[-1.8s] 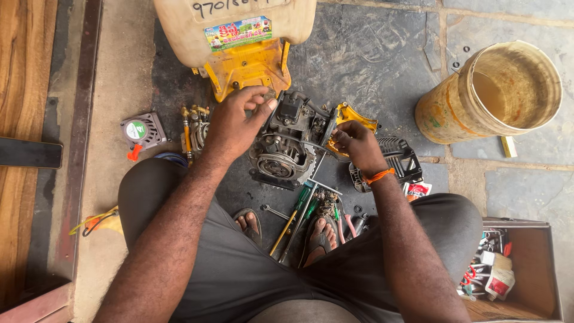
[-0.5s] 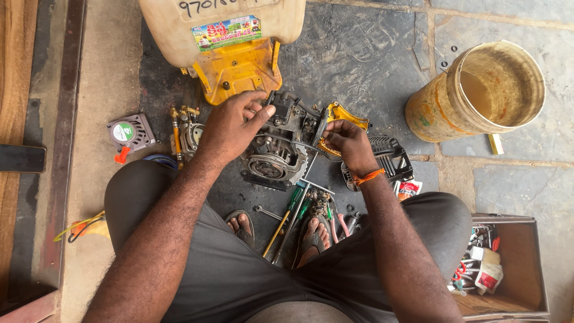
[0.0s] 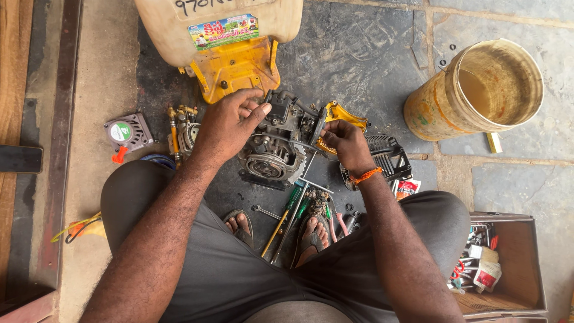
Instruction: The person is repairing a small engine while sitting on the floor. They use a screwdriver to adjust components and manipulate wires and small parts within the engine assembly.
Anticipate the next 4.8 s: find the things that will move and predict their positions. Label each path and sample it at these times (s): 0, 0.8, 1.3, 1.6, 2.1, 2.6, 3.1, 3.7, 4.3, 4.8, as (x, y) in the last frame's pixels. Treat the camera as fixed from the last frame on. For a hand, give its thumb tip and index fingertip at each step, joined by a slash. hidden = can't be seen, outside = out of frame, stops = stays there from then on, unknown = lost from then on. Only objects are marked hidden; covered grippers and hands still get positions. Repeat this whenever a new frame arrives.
thin metal Allen key: (323, 137) (323, 141) (325, 146) (323, 147) hidden hidden hidden (321, 140) (328, 149) (324, 145)

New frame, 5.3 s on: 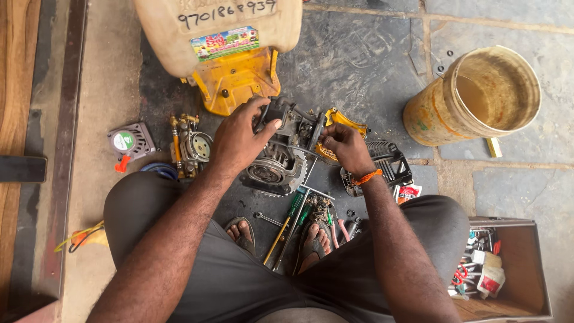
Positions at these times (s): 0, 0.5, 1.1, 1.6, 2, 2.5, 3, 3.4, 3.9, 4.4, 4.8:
right hand: (324, 140)/(323, 137) (324, 140)/(325, 139) (326, 136)/(323, 137) (328, 135)/(325, 137) (329, 135)/(326, 134) (329, 136)/(325, 132) (328, 136)/(325, 133) (325, 136)/(324, 134) (328, 134)/(324, 136) (324, 136)/(322, 139) (336, 127)/(328, 135)

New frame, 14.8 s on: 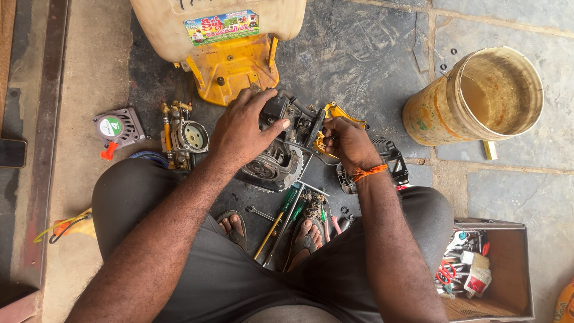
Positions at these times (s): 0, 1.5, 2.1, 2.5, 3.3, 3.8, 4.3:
thin metal Allen key: (323, 134) (323, 134) (338, 133) hidden hidden hidden hidden
right hand: (332, 122)/(326, 126) (329, 123)/(326, 128) (343, 122)/(337, 121) (303, 142)/(324, 110) (306, 142)/(328, 110) (306, 144)/(331, 113) (303, 151)/(327, 118)

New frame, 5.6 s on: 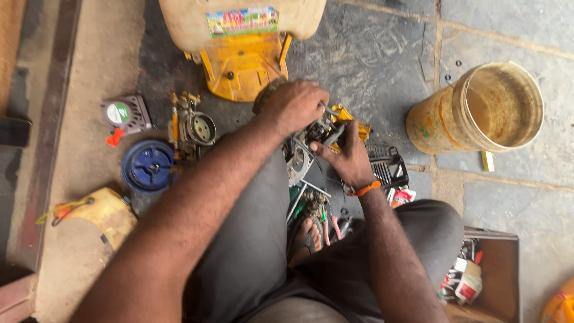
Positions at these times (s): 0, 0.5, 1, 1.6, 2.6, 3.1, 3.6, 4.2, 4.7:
small grey engine block: (296, 136) (296, 138) (295, 135) (281, 130) stops
black carburetor with air filter base: (330, 135) (330, 136) (352, 145) (278, 184) (195, 204) (199, 206) (197, 200) (197, 200) hidden
left hand: (323, 104)/(324, 103) (324, 105)/(325, 102) (331, 104)/(324, 80) (285, 198)/(283, 166) (194, 194)/(194, 197) (196, 198)/(193, 197) (245, 190)/(255, 198) (181, 224)/(178, 216) (187, 217)/(177, 211)
right hand: (311, 147)/(341, 122) (310, 154)/(342, 129) (329, 146)/(359, 125) (303, 225)/(309, 144) (337, 196)/(330, 185) (300, 216)/(295, 206) (280, 221)/(279, 212) (334, 224)/(332, 217) (373, 173)/(379, 181)

